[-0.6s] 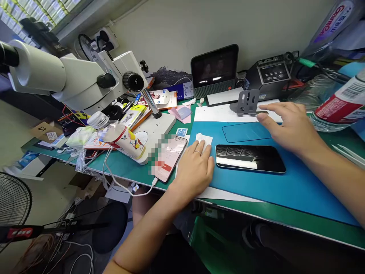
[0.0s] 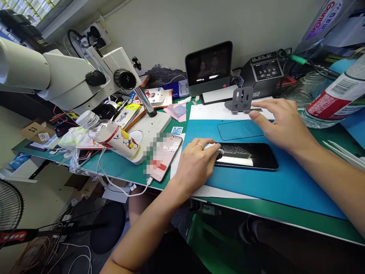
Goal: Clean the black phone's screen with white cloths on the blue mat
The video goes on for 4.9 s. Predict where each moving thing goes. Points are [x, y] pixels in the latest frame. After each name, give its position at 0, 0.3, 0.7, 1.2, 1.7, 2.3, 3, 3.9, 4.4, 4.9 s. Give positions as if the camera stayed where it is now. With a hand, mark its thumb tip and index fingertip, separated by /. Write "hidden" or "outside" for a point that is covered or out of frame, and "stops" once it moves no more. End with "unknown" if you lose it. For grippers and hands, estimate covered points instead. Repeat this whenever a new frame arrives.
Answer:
white cleaning cloth: [212, 149] [208, 128] [218, 155] [226, 153] [235, 153] [208, 152] [223, 151] [218, 153] [258, 157] [266, 157]
left hand: [216, 150]/[219, 144] [204, 133]/[208, 124] [231, 170]/[224, 155] [264, 200]/[244, 158] [297, 217]/[259, 159] [258, 185]/[234, 152] [273, 194]/[255, 154] [239, 178]/[220, 149] [300, 187]/[262, 154] [299, 182]/[272, 153]
right hand: [250, 113]/[249, 106] [249, 112]/[248, 106] [251, 114]/[246, 108] [243, 139]/[233, 132] [257, 138]/[243, 136] [262, 172]/[251, 148] [260, 169]/[253, 145] [271, 134]/[252, 129] [283, 134]/[250, 130] [289, 132]/[251, 130]

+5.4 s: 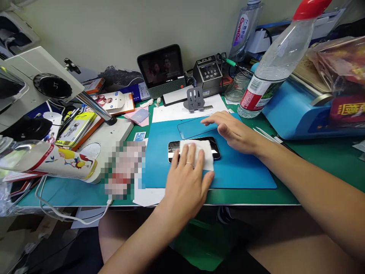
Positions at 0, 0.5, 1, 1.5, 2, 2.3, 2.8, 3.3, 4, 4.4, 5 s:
white cleaning cloth: [198, 153] [179, 152] [175, 149] [177, 143] [202, 141] [206, 143] [172, 153] [173, 153] [175, 151] [203, 142] [177, 154]
left hand: [212, 171]/[203, 149] [188, 170]/[183, 149] [183, 169]/[178, 147] [190, 161]/[181, 141] [226, 160]/[205, 138] [235, 165]/[212, 139] [186, 173]/[176, 149] [189, 176]/[178, 150] [194, 168]/[179, 147] [227, 158]/[207, 137] [193, 174]/[184, 151]
right hand: [220, 127]/[199, 127] [218, 125]/[200, 127] [209, 123]/[214, 139] [207, 121]/[213, 138] [206, 122]/[212, 138] [207, 121]/[214, 137] [207, 122]/[212, 139] [200, 136]/[209, 138] [204, 122]/[206, 134] stops

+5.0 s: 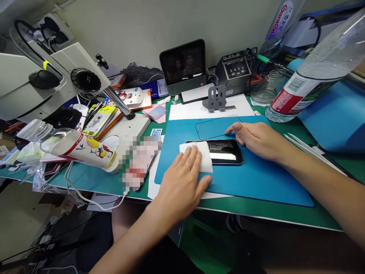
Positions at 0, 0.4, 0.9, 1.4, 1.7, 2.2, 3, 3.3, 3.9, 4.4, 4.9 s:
white cleaning cloth: [198, 155] [232, 148] [191, 151] [237, 156] [191, 146] [182, 118] [186, 126] [176, 125] stops
clear glass screen protector: [218, 127] [218, 127] [218, 127] [218, 127] [218, 127] [218, 127] [218, 127] [222, 125] [212, 128] [229, 130] [216, 141]
left hand: [212, 178]/[202, 153] [275, 185]/[244, 150] [204, 167]/[193, 145] [273, 186]/[241, 151] [204, 159]/[193, 143] [181, 119]/[180, 120] [189, 116]/[185, 128] [157, 122]/[164, 134] [190, 135]/[186, 131] [224, 148]/[214, 108] [212, 159]/[209, 129]
right hand: [231, 122]/[226, 137] [232, 121]/[225, 135] [232, 121]/[225, 136] [239, 121]/[226, 138] [231, 127]/[227, 120] [227, 134]/[227, 109] [233, 136]/[229, 112] [232, 134]/[230, 109] [227, 134]/[226, 107] [243, 140]/[232, 106] [232, 158]/[225, 128]

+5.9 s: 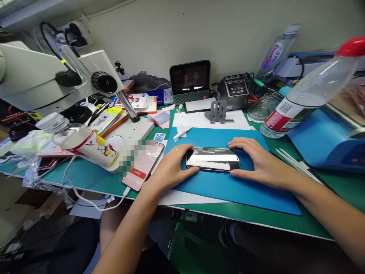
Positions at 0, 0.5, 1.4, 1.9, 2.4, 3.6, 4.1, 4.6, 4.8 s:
phone with pink timer screen: [143, 165] [143, 165] [143, 165] [143, 165] [143, 165] [143, 165] [150, 161] [149, 160] [146, 156]
grey metal phone stand: [217, 111] [217, 111] [217, 111] [217, 111] [217, 111] [217, 111] [218, 111] [198, 108] [190, 110]
left hand: [197, 167]/[196, 146] [197, 167]/[196, 147] [198, 167]/[197, 148] [199, 167]/[198, 148] [198, 167]/[196, 144] [199, 166]/[198, 145] [163, 155]/[149, 137] [159, 152]/[151, 139] [157, 147]/[148, 133]
right hand: [231, 172]/[228, 148] [232, 177]/[227, 149] [232, 177]/[226, 150] [233, 178]/[226, 149] [233, 171]/[227, 148] [233, 168]/[226, 147] [220, 112]/[223, 110] [198, 106]/[203, 110] [191, 109]/[195, 112]

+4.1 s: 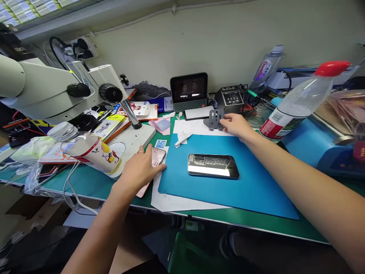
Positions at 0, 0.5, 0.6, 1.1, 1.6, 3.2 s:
phone with pink timer screen: [152, 167] [151, 167] [149, 162] [160, 129] [176, 115] [181, 105]
grey metal phone stand: [215, 119] [196, 117] [189, 119] [179, 123] [187, 126] [172, 127]
white charging cable: [82, 202] [82, 202] [82, 202] [92, 179] [156, 157] [91, 181]
left hand: [164, 161]/[150, 144] [159, 159]/[152, 146] [158, 154]/[149, 140] [172, 121]/[158, 100] [183, 105]/[171, 95] [155, 146]/[159, 145]
right hand: [217, 120]/[220, 118] [197, 115]/[201, 119] [190, 118]/[194, 121] [176, 123]/[177, 122] [178, 123]/[179, 122] [203, 85]/[175, 98]

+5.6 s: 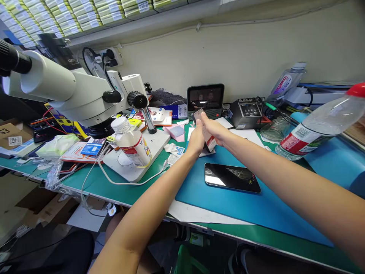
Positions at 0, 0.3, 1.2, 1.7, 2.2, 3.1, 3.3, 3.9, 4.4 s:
phone with pink timer screen: [206, 131] [206, 134] [230, 126] [254, 127] [257, 135] [264, 128] [254, 125] [255, 126] [260, 124]
grey metal phone stand: hidden hidden hidden hidden [245, 155] [247, 143] [239, 137] [239, 136] [243, 135]
white-backed phone screen panel: [224, 123] [224, 123] [224, 123] [224, 123] [224, 123] [222, 130] [220, 130] [224, 129] [224, 129]
left hand: [198, 118]/[211, 122] [189, 120]/[206, 119] [214, 100]/[229, 111] [244, 101]/[261, 113] [252, 124]/[250, 131] [217, 140]/[217, 143] [210, 139]/[214, 143] [211, 147]/[215, 145] [204, 154]/[206, 152]
right hand: [202, 110]/[195, 121] [203, 122]/[199, 125] [228, 115]/[230, 123] [259, 120]/[256, 124] [259, 127]/[257, 131] [265, 126]/[267, 125] [256, 123]/[257, 122] [256, 124]/[256, 123] [264, 146]/[265, 129]

